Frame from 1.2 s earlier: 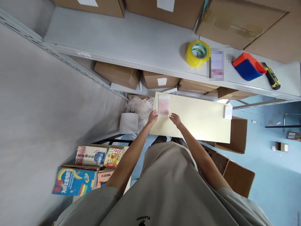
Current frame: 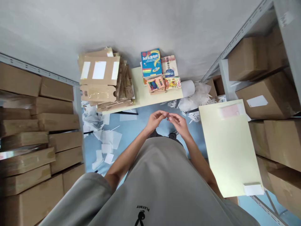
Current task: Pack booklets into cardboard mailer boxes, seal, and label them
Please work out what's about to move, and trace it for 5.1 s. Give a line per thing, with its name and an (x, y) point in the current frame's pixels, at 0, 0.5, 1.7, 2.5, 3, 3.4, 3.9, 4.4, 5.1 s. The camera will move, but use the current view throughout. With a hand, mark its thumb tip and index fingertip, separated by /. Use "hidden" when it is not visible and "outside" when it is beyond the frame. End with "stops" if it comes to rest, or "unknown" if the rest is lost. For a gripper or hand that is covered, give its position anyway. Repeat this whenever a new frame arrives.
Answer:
brown cardboard mailer box: (99, 78) (97, 78) (153, 89) (234, 139) (240, 141) (242, 142) (241, 147) (241, 146) (250, 147)
left hand: (167, 113)/(167, 115) (116, 104)/(107, 88) (128, 94)/(132, 91) (225, 123)/(223, 116) (227, 126)/(229, 123) (229, 125)/(228, 125) (239, 130)/(230, 127) (240, 135)/(231, 131) (249, 135)/(239, 133)
right hand: (169, 117)/(167, 115) (114, 104)/(121, 104) (182, 102)/(194, 93) (239, 160)/(236, 158) (240, 154)/(240, 155) (251, 158)/(242, 150) (250, 166)/(243, 157) (249, 159)/(241, 155) (249, 164)/(244, 160)

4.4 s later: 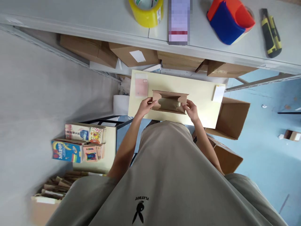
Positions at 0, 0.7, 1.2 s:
left hand: (158, 100)/(156, 101) (153, 101)/(155, 100) (156, 103)/(155, 94)
right hand: (182, 103)/(182, 100) (181, 112)/(182, 106) (181, 105)/(186, 95)

